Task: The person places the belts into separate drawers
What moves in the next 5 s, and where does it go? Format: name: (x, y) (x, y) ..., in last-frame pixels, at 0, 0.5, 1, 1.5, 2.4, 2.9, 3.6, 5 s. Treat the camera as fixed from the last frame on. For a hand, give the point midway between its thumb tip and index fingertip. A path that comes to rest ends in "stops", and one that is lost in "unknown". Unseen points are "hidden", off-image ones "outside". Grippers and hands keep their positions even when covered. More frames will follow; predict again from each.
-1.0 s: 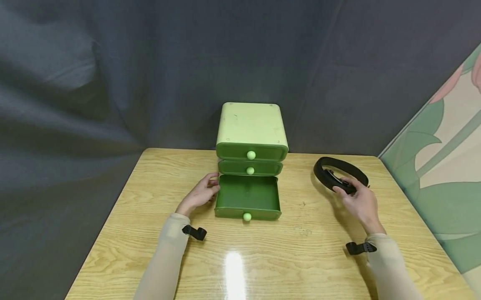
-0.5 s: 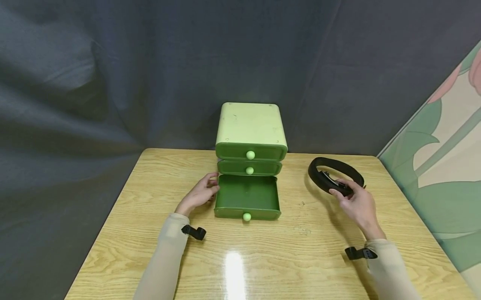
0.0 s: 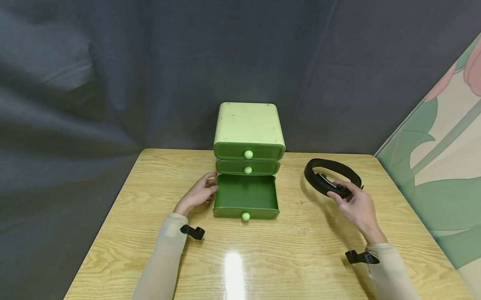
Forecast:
coiled black belt: (332, 178) (328, 182) (322, 185) (311, 191) (300, 195) (289, 198) (279, 200) (260, 200)
right hand: (337, 188) (333, 193) (328, 198) (320, 204) (309, 211) (301, 213) (293, 214) (275, 212)

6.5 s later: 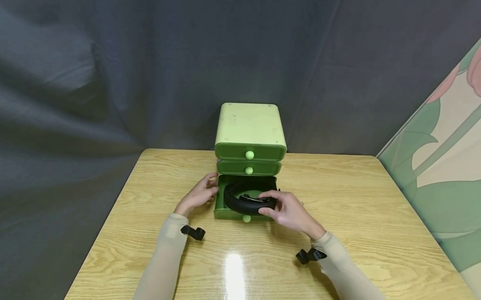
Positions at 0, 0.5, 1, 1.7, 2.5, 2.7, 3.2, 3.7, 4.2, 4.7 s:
right hand: (264, 206) (261, 203) (260, 200) (258, 198) (255, 197) (254, 197) (253, 197) (252, 199) stops

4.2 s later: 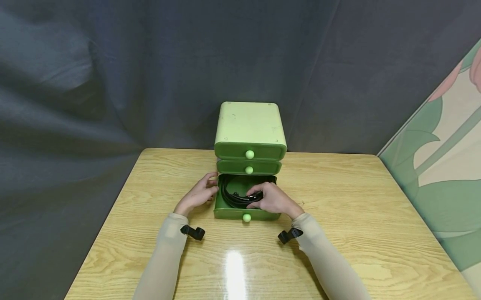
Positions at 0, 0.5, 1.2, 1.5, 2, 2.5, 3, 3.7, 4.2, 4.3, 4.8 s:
right hand: (252, 203) (251, 200) (251, 201) (251, 200) (253, 196) (255, 195) (255, 207) (250, 223) stops

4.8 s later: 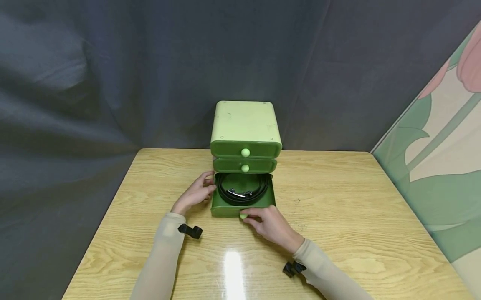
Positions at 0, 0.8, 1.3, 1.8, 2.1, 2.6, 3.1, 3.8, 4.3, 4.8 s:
green drawer with round knob: (243, 199) (243, 198) (243, 196) (243, 195) (243, 194) (243, 193) stops
right hand: (247, 218) (246, 215) (247, 213) (247, 210) (246, 208) (247, 206) (247, 204) (247, 202) stops

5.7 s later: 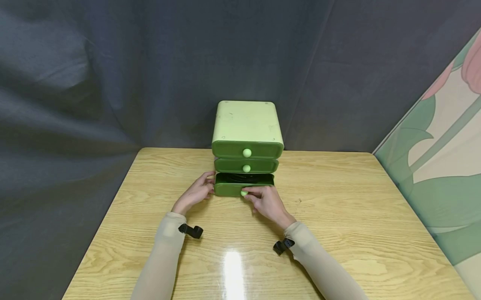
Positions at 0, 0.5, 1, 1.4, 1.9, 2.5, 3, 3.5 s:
right hand: (248, 194) (248, 191) (248, 190) (248, 189) (248, 187) stops

